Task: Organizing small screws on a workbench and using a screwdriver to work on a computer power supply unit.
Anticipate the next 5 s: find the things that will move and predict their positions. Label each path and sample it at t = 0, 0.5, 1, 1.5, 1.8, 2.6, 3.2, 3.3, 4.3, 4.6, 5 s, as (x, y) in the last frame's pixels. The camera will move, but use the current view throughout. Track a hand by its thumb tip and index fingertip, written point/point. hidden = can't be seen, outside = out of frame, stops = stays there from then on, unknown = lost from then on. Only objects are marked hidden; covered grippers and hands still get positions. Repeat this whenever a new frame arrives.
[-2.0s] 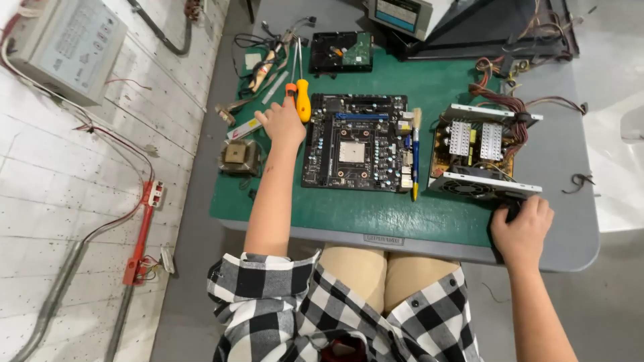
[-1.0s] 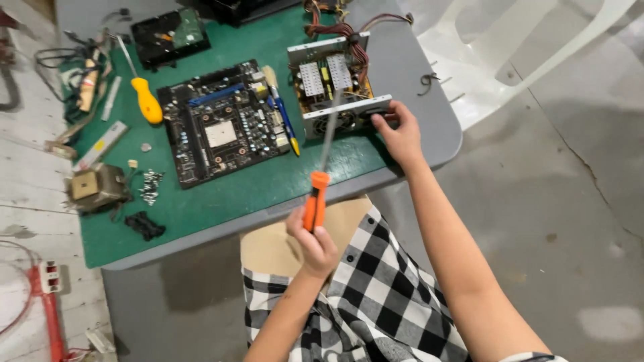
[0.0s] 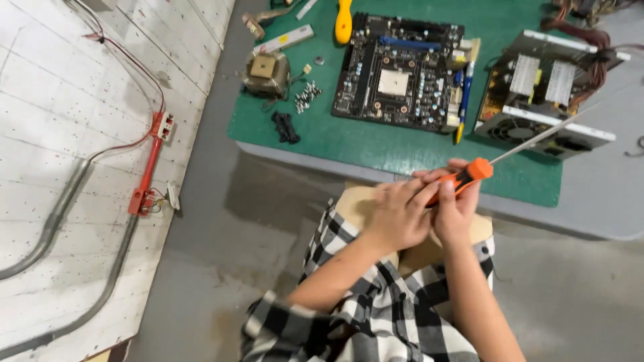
orange-handled screwdriver: (481, 169) (431, 177) (435, 173) stops
left hand: (434, 208)/(440, 181) (287, 111)/(294, 103) (295, 112)/(303, 106) (291, 107)/(301, 106) (298, 109)/(301, 108) (281, 108)/(288, 104) (290, 107)/(303, 92) (292, 106)/(307, 95) (289, 97)/(302, 86) (283, 107)/(292, 99) (282, 107)/(290, 101)
right hand: (447, 182)/(453, 163) (412, 189)/(412, 179) (419, 188)/(413, 179) stops

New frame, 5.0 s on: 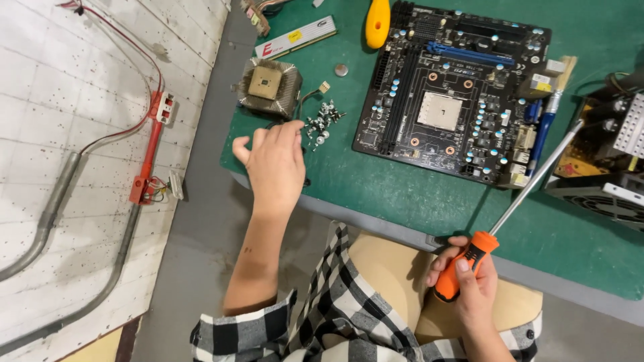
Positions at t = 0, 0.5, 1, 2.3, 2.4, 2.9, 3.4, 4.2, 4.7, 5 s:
left hand: (292, 138)/(302, 129) (285, 124)/(307, 109) (290, 107)/(302, 116) (343, 159)/(346, 155) (316, 134)/(333, 132) (307, 95)/(319, 108) (297, 113)/(311, 110) (289, 126)/(302, 127) (287, 116)/(309, 111) (341, 154)/(348, 159)

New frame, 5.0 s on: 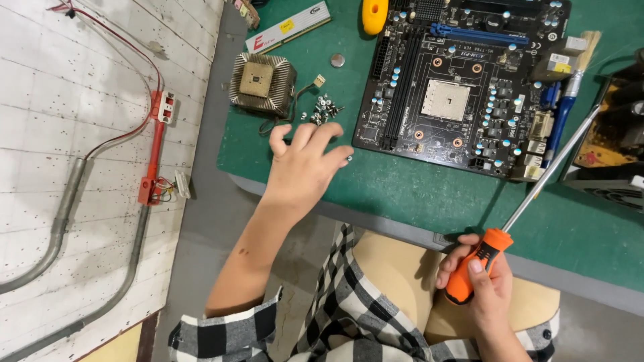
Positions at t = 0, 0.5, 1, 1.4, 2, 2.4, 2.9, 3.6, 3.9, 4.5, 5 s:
left hand: (338, 152)/(345, 158) (268, 136)/(297, 128) (273, 142)/(297, 133) (271, 141)/(296, 126) (276, 136)/(295, 124) (272, 127)/(289, 136) (334, 155)/(337, 158) (337, 156)/(344, 139) (308, 139)/(312, 121) (284, 126)/(314, 115) (287, 123)/(312, 117)

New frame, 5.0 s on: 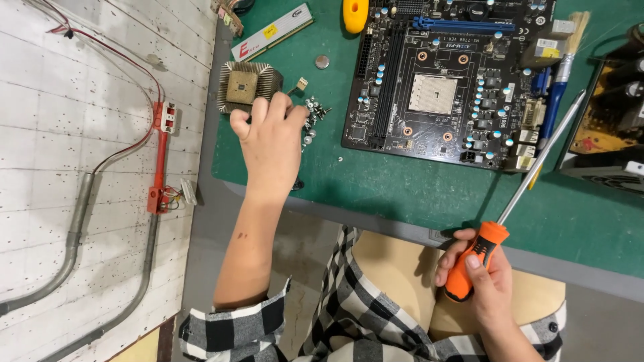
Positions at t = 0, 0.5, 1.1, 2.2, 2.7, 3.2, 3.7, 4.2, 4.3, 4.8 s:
small silver screw: hidden hidden (317, 145) (334, 159) stops
left hand: (277, 128)/(302, 121) (296, 120)/(302, 124) (310, 143)/(316, 144) (322, 156)/(333, 160) (321, 154)/(329, 155) (294, 108)/(307, 109) (300, 103)/(302, 110) (305, 172)/(306, 179) (316, 168)/(314, 178) (322, 188)/(327, 184)

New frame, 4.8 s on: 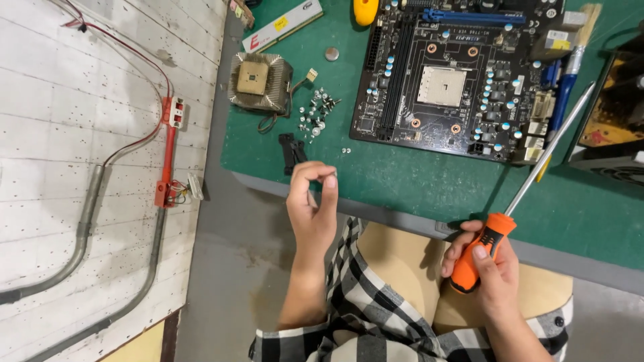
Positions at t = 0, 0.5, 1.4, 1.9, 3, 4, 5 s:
orange-handled screwdriver: (501, 222) (502, 222) (503, 221) (502, 220) (503, 219) (498, 219) outside
open power supply unit: (616, 118) (616, 118) (616, 118) (616, 118) (616, 118) (616, 118) outside
small silver screw: (333, 174) (319, 181) (342, 150) stops
left hand: (330, 177)/(335, 173) (314, 185)/(324, 190) (311, 143)/(320, 128) (288, 107)/(305, 98) (300, 99)/(310, 102) (310, 104)/(310, 89) outside
right hand: (478, 247)/(466, 229) (478, 246)/(468, 228) (480, 246)/(467, 229) (480, 247)/(467, 228) (481, 246)/(466, 228) (477, 244)/(463, 225) outside

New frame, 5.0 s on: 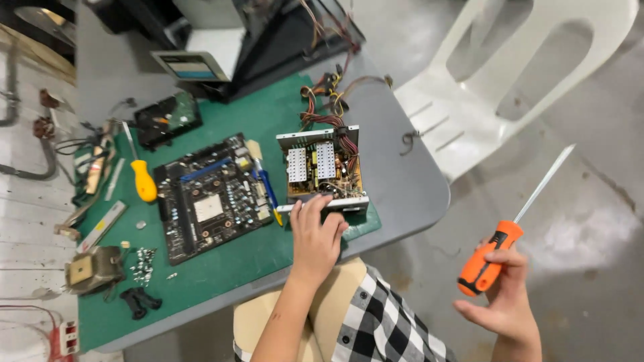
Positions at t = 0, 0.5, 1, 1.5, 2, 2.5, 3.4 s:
orange-handled screwdriver: (510, 230) (516, 298) (538, 306) (517, 299) (517, 298) (501, 290) (572, 266)
open power supply unit: (322, 171) (325, 197) stops
small silver screw: hidden hidden (385, 271) (364, 284) (367, 287) (363, 287) (412, 238)
left hand: (342, 221)/(338, 225) (356, 264)/(357, 258) (380, 274)/(380, 270) (358, 286)/(358, 278) (362, 292)/(362, 286) (359, 293)/(361, 289) (351, 246)/(353, 228)
right hand: (457, 295)/(490, 261) (588, 349)/(565, 313) (610, 336)/(572, 300) (584, 312)/(543, 290) (587, 313)/(544, 288) (573, 301)/(527, 280) (614, 268)/(601, 283)

